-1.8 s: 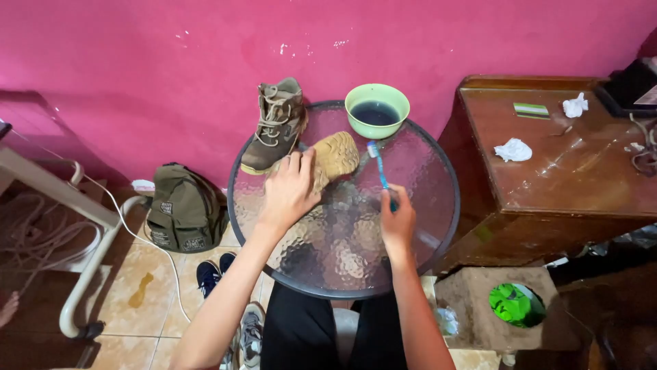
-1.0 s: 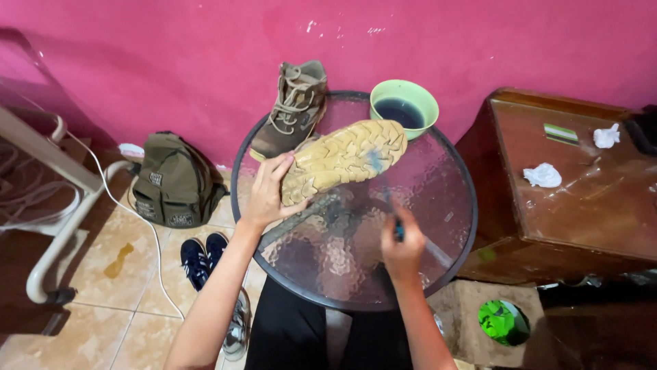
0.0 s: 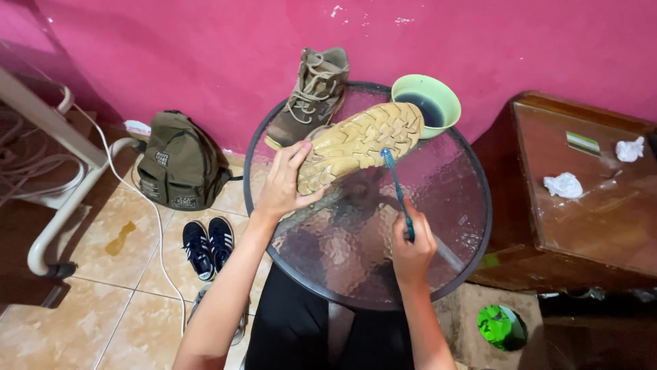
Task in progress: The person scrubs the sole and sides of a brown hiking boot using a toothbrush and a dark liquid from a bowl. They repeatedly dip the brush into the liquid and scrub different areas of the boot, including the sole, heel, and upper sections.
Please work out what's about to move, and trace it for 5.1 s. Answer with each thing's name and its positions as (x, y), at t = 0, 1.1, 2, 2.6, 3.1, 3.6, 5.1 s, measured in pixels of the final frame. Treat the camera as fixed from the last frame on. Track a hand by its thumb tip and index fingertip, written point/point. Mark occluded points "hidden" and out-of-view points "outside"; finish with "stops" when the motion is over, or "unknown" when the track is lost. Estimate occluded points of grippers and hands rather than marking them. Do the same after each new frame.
brown hiking boot with tan sole: (357, 144) (360, 150) (363, 156) (358, 154) (356, 153) (353, 156) (359, 156)
blue toothbrush: (398, 192) (379, 192) (395, 186) (392, 175) (390, 178) (376, 196) (411, 169)
left hand: (329, 184)/(310, 144) (331, 188)/(316, 148) (334, 191)/(323, 152) (334, 192)/(322, 153) (334, 194)/(320, 152) (335, 194)/(320, 151) (336, 197)/(324, 155)
right hand: (406, 215)/(404, 202) (384, 215)/(386, 206) (395, 213)/(395, 202) (395, 197)/(397, 182) (389, 203)/(392, 187) (379, 216)/(380, 203) (405, 190)/(409, 172)

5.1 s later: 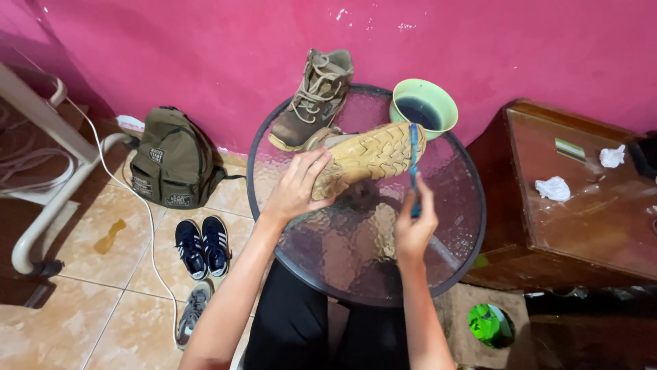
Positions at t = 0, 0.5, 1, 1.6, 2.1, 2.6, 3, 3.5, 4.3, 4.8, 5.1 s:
brown hiking boot with tan sole: (364, 156) (368, 162) (369, 161) (365, 167) (363, 166) (358, 167) stops
blue toothbrush: (415, 170) (426, 173) (426, 176) (422, 185) (419, 202) (414, 207) (377, 216) (372, 211) (401, 208) (411, 206) (431, 204)
left hand: (341, 196)/(331, 154) (341, 195)/(334, 158) (340, 195)/(334, 157) (341, 200)/(347, 175) (349, 207)/(353, 182) (340, 199)/(340, 176) (340, 195)/(328, 180) (340, 197)/(322, 181) (340, 200)/(320, 172) (343, 200)/(321, 181) (341, 201)/(320, 180)
right hand: (408, 190)/(412, 172) (423, 191)/(429, 173) (421, 193)/(427, 175) (418, 203)/(422, 192) (418, 226)/(421, 214) (413, 232)/(418, 222) (376, 242)/(381, 232) (378, 239)/(377, 223) (402, 234)/(404, 217) (413, 233)/(416, 219) (430, 225)/(432, 213)

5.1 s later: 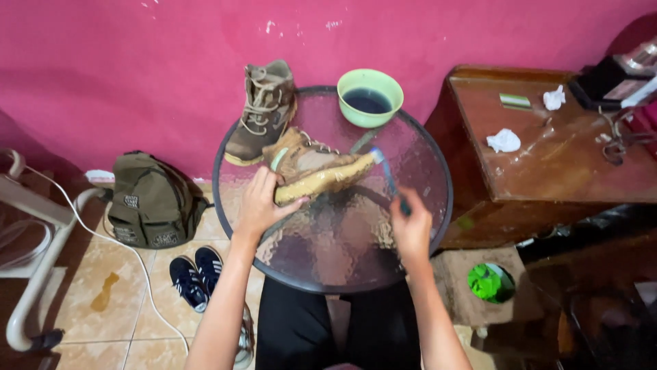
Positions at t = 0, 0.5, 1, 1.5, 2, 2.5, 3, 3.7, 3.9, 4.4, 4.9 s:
blue toothbrush: (391, 182) (391, 173) (393, 175) (384, 180) (377, 185) (364, 196) (372, 194) (352, 201) (363, 197) (341, 203) (317, 215)
left hand: (306, 199)/(281, 185) (306, 197)/(281, 183) (306, 198)/(282, 184) (307, 198)/(282, 184) (307, 198)/(282, 183) (307, 199)/(281, 184) (307, 198)/(282, 185) (307, 200)/(285, 182) (307, 200)/(284, 183) (306, 199)/(275, 176) (303, 204)/(277, 156)
right hand: (394, 201)/(394, 190) (394, 194)/(393, 183) (394, 194)/(394, 184) (387, 203)/(386, 191) (382, 205)/(381, 198) (372, 217)/(368, 206) (381, 216)/(376, 205) (366, 224)/(361, 211) (372, 218)/(372, 209) (351, 228)/(348, 211) (328, 234)/(323, 219)

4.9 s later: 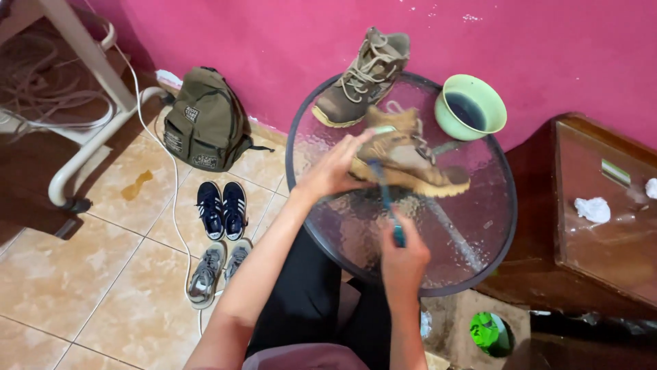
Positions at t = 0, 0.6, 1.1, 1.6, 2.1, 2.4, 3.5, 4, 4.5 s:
brown hiking boot with tan sole: (400, 156) (388, 145) (391, 144) (391, 142) (384, 141) (382, 146) (379, 138) (375, 143) (378, 145)
blue toothbrush: (388, 203) (389, 206) (383, 208) (408, 212) (390, 209) (434, 185) (435, 188) (426, 190) (421, 196)
left hand: (374, 187)/(373, 131) (374, 184)/(365, 136) (374, 190)/(367, 143) (369, 185)/(368, 139) (363, 184)/(358, 137) (364, 185)/(357, 136) (359, 176)/(345, 127) (357, 182)/(346, 133) (361, 187)/(351, 139)
right hand: (391, 226)/(393, 210) (392, 232)/(391, 220) (387, 235)/(386, 219) (408, 235)/(410, 223) (387, 231)/(390, 219) (424, 207)/(429, 194) (432, 209)/(436, 196) (419, 213)/(424, 203) (415, 221)/(423, 204)

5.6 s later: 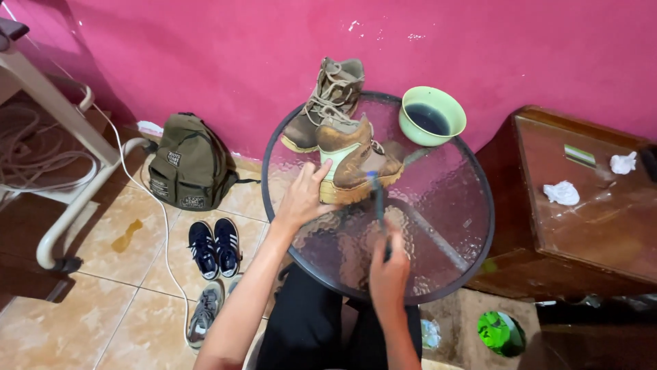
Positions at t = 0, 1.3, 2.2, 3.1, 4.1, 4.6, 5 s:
brown hiking boot with tan sole: (354, 162) (342, 152) (352, 154) (353, 154) (344, 153) (348, 146) (340, 152)
blue toothbrush: (380, 213) (385, 198) (348, 223) (383, 211) (410, 171) (413, 164) (405, 178)
left hand: (342, 207)/(327, 161) (338, 189)/(315, 154) (344, 196)/(330, 159) (338, 197)/(326, 160) (325, 193)/(314, 159) (326, 184)/(315, 147) (313, 169)/(294, 145)
right hand: (383, 238)/(385, 219) (385, 220)/(387, 205) (355, 249)/(355, 232) (381, 232)/(384, 226) (412, 185)/(412, 176) (415, 177)/(414, 168) (408, 185)/(407, 177)

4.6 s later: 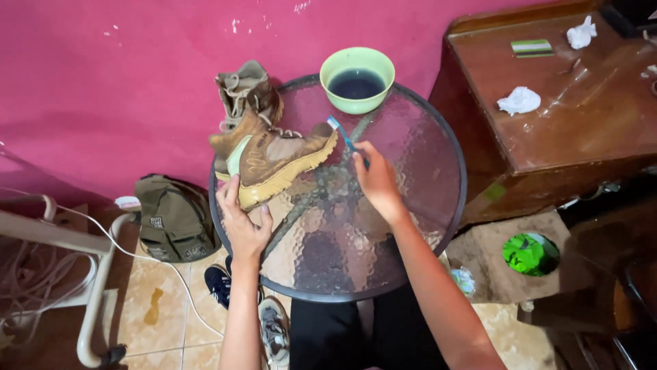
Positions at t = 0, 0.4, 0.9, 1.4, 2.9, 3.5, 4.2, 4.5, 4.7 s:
brown hiking boot with tan sole: (269, 157) (270, 164) (267, 163) (267, 165) (275, 165) (279, 168) (278, 177) (313, 177) (317, 166)
blue toothbrush: (348, 142) (351, 157) (345, 150) (340, 186) (297, 220) (285, 220) (356, 220) (358, 226) (344, 220)
left hand: (265, 205)/(235, 175) (249, 194)/(220, 180) (244, 193)/(212, 179) (259, 192)/(215, 176) (286, 207)/(239, 175) (294, 214)/(245, 184) (298, 219)/(246, 196) (332, 229)/(288, 210) (327, 218)/(292, 198)
right hand: (355, 154)/(352, 145) (356, 163)/(353, 155) (353, 161)/(350, 153) (343, 210)/(341, 196) (307, 243)/(300, 229) (302, 241)/(293, 222) (365, 242)/(365, 224) (375, 246)/(370, 227) (365, 243)/(359, 233)

